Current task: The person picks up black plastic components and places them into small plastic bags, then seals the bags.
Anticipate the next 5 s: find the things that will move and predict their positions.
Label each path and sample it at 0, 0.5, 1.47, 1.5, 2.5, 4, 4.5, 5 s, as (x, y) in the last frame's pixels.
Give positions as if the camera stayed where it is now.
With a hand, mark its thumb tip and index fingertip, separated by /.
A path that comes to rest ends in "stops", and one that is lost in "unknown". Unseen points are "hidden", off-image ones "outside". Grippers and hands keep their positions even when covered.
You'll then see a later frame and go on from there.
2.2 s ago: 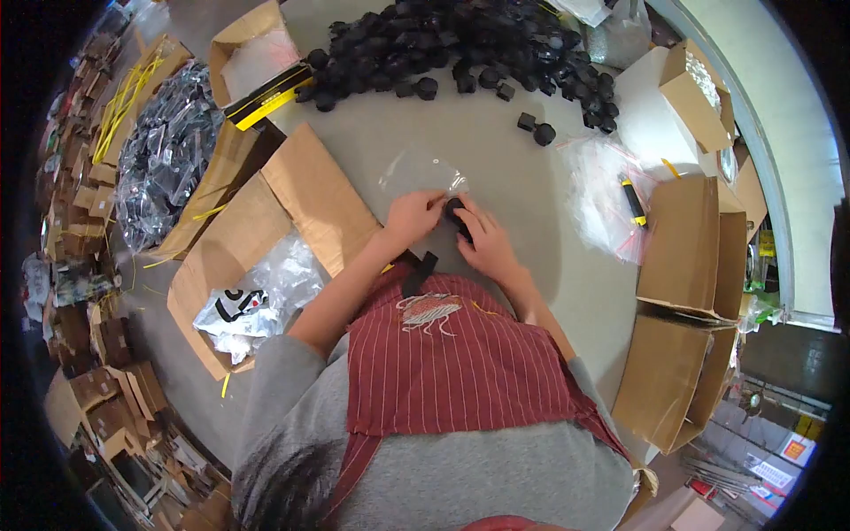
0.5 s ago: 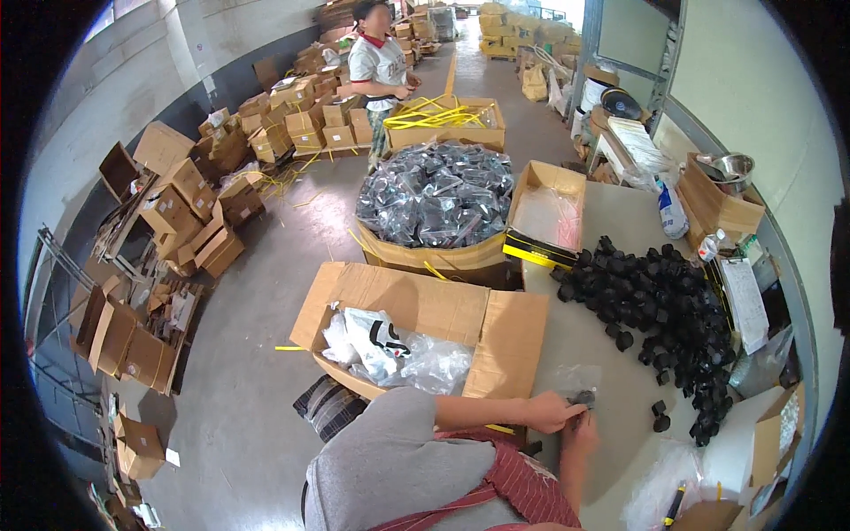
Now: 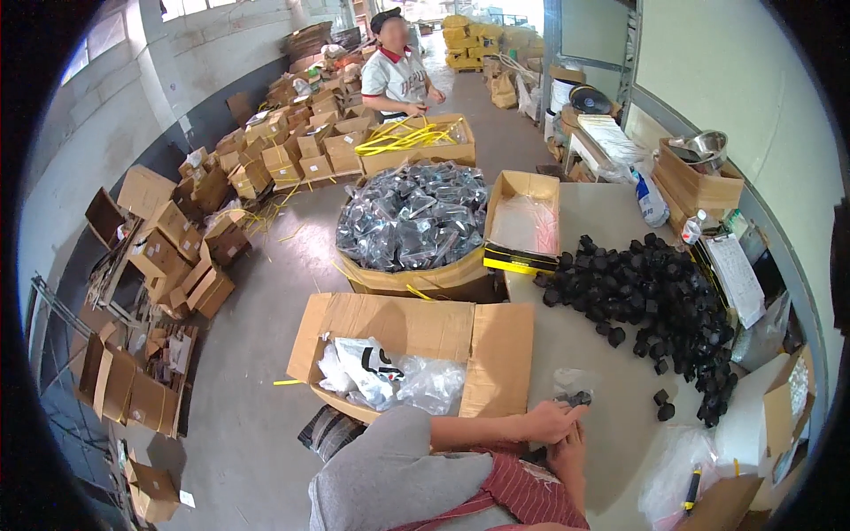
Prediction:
small clear zip bag: (572, 389) (581, 397) (578, 408) (579, 408) (574, 394) (575, 409) stops
pair of black plastic components: (663, 405) (663, 405) (663, 405) (663, 405) (611, 430) (575, 446) (576, 446) (579, 424)
left hand: (568, 426)/(583, 406) (564, 436)/(580, 417) (572, 449)/(589, 432) (573, 446)/(591, 429) (559, 414)/(561, 408) (566, 442)/(582, 432) (559, 446)/(576, 430) (561, 451)/(582, 436)
right hand: (551, 442)/(558, 422) (550, 426)/(563, 405) (558, 445)/(573, 427) (559, 442)/(574, 425) (605, 439)/(635, 419) (569, 448)/(577, 441) (565, 450)/(583, 443) (563, 451)/(574, 444)

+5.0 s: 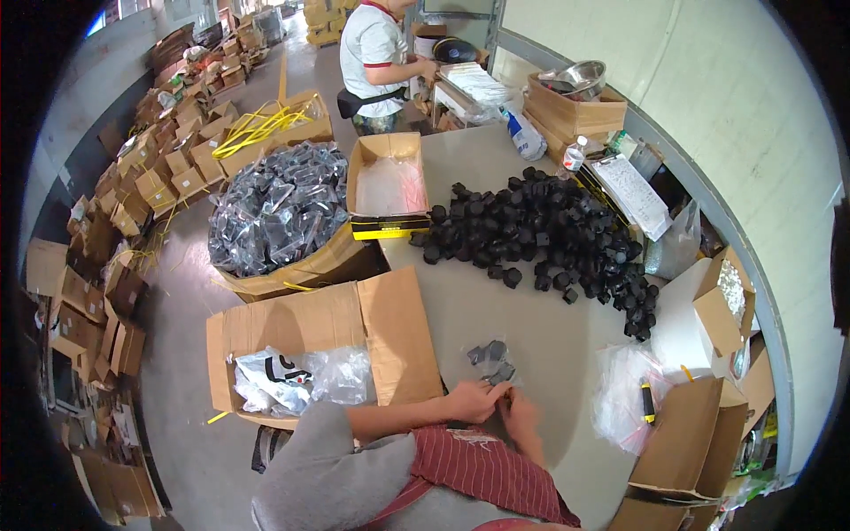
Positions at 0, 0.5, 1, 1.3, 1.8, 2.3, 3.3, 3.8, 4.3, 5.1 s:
small clear zip bag: (493, 362) (497, 358) (500, 384) (478, 410) (488, 399) (493, 400) (558, 454) hidden hidden hidden
small clear zip bag: hidden hidden hidden hidden hidden hidden hidden hidden (588, 433) (528, 404)
left hand: (493, 404)/(508, 385) (489, 401)/(504, 385) (483, 381)/(480, 362) (483, 388)/(480, 379) (492, 386)/(493, 380) (495, 399)/(498, 394) (541, 477)/(549, 479) (596, 433)/(621, 427) (550, 442)/(562, 452) (502, 416)/(515, 410)
right hand: (496, 403)/(505, 393) (503, 381)/(508, 370) (523, 399)/(519, 394) (497, 410)/(501, 402) (502, 399)/(507, 396) (503, 405)/(508, 393) (576, 438)/(557, 429) (664, 512)/(670, 499) (621, 435)/(603, 424) (540, 410)/(560, 401)

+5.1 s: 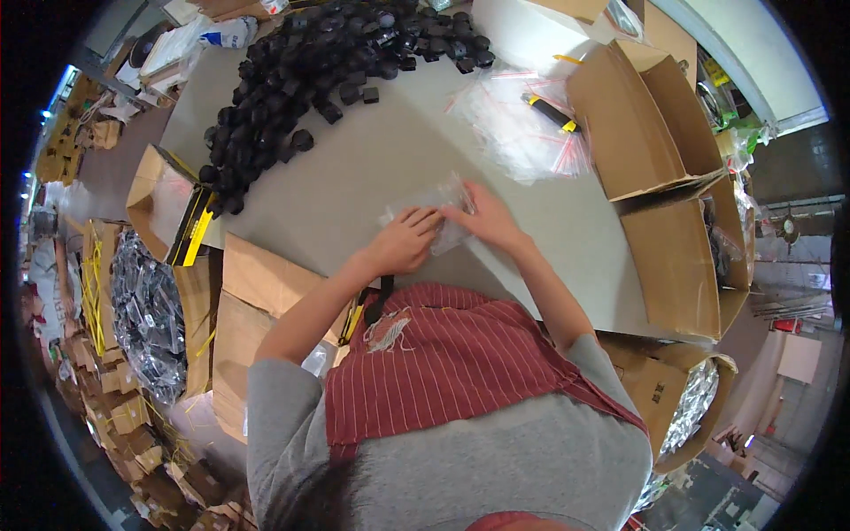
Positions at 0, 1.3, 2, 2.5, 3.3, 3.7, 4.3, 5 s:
small clear zip bag: (436, 216) (415, 246) (424, 231) (423, 227) (425, 217) (434, 215) (433, 254) (419, 233)
left hand: (424, 248)/(430, 231) (393, 225)/(394, 220) (408, 219)/(406, 210) (403, 212)/(401, 205) (408, 203)/(403, 199) (420, 204)/(419, 198) (393, 213)/(385, 205) (410, 239)/(410, 234)
right hand: (448, 212)/(463, 185) (548, 118)/(555, 121) (565, 114)/(568, 109) (561, 102)/(564, 96) (517, 139)/(516, 114) (441, 201)/(436, 188) (433, 235)/(438, 237) (423, 235)/(427, 243)

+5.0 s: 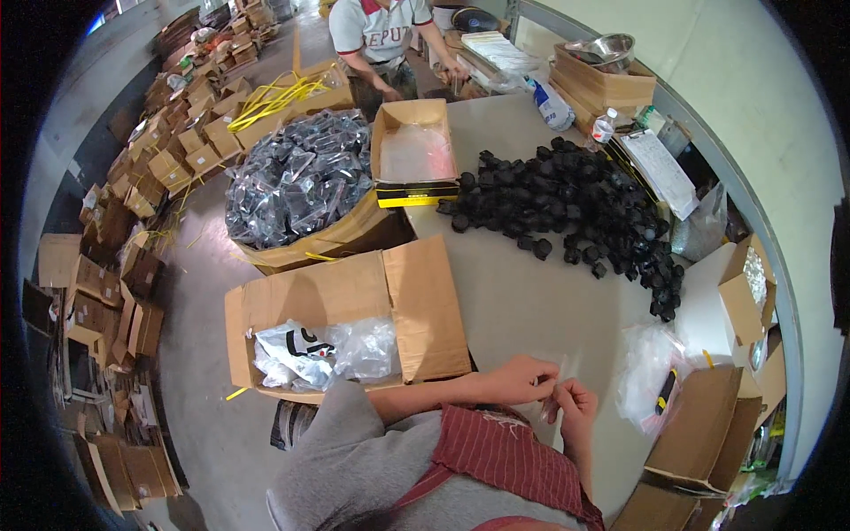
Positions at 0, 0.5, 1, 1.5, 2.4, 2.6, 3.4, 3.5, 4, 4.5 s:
small clear zip bag: (558, 385) (551, 361) (530, 316) (508, 315) (532, 332) stops
pair of black plastic components: (594, 262) (594, 262) (594, 262) (584, 279) (558, 375) (549, 371) (541, 350) (542, 348) (545, 333) (540, 325)
left hand: (553, 385)/(552, 380) (539, 375)/(544, 362) (505, 320)/(505, 314) (488, 326)/(490, 316) (524, 360)/(520, 356) (523, 360)/(525, 352) (513, 362)/(525, 331) (511, 361)/(525, 329) (527, 365)/(546, 340) (523, 358)/(539, 330)
right hand: (556, 388)/(553, 395) (556, 376)/(557, 361) (553, 329)/(561, 305) (570, 299)/(576, 280) (564, 385)/(560, 366) (536, 387)/(548, 367) (524, 379)/(531, 358) (524, 374)/(532, 356) (528, 350)/(537, 346) (518, 373)/(528, 347)

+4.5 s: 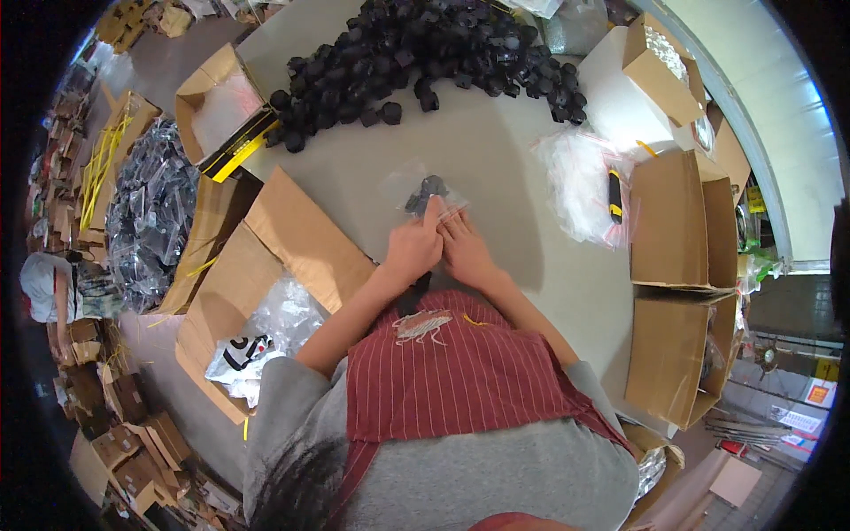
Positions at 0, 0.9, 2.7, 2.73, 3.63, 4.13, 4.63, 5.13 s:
small clear zip bag: (428, 196) (404, 171) (416, 202) (417, 202) (418, 205) (415, 205) (411, 209) (406, 216)
pair of black plastic components: (426, 194) (389, 157) (406, 190) (406, 190) (408, 193) (404, 194) (403, 197) (393, 204)
pair of black plastic components: (426, 96) (426, 94) (435, 235) (435, 235) (439, 223) (430, 227) (423, 233) (414, 226)
left hand: (436, 233)/(435, 196) (398, 200)/(398, 179) (431, 240)/(424, 235) (429, 241)/(422, 236) (436, 251)/(429, 245) (430, 252)/(423, 245) (419, 255)/(411, 251) (425, 260)/(421, 254)
right hand: (442, 249)/(436, 218) (422, 106)/(432, 85) (455, 246)/(445, 227) (453, 249)/(443, 229) (449, 247)/(445, 222) (448, 251)/(432, 223) (438, 246)/(430, 225) (430, 245)/(432, 237)

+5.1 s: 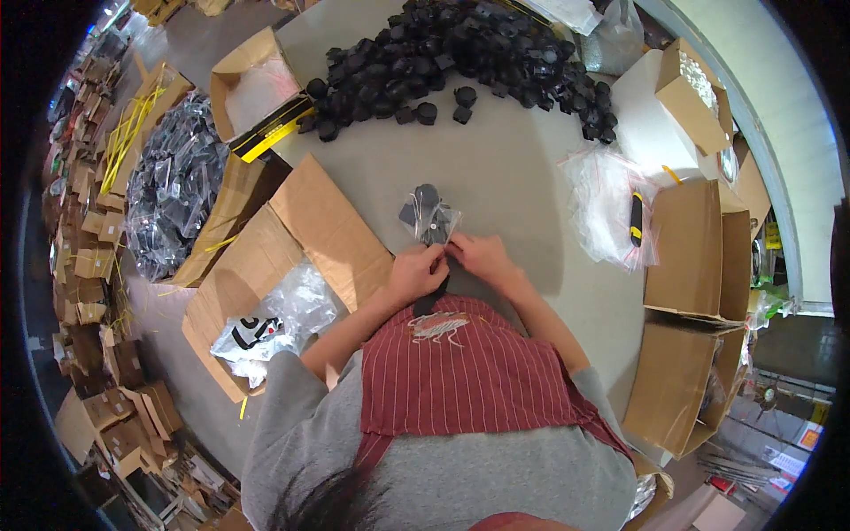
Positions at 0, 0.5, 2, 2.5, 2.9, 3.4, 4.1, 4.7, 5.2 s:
small clear zip bag: (430, 216) (445, 209) (481, 223) (471, 231) (471, 244) (469, 241) (473, 254) (481, 260) (482, 271)
pair of black plastic components: (420, 203) (441, 197) hidden hidden hidden hidden hidden hidden hidden
pair of black plastic components: (437, 227) (449, 214) hidden hidden hidden hidden hidden hidden hidden
left hand: (444, 262)/(441, 256) (443, 256)/(441, 250) (474, 245)/(465, 211) (471, 257)/(465, 224) (471, 269)/(472, 236) (467, 269)/(463, 225) (455, 225)/(462, 223) (460, 230)/(461, 233) (476, 255)/(477, 249)
right hand: (451, 248)/(453, 240) (452, 239)/(462, 239) (483, 243)/(485, 220) (485, 249)/(487, 225) (484, 249)/(483, 235) (487, 245)/(490, 229) (498, 238)/(492, 239) (506, 238)/(503, 237) (488, 268)/(492, 258)

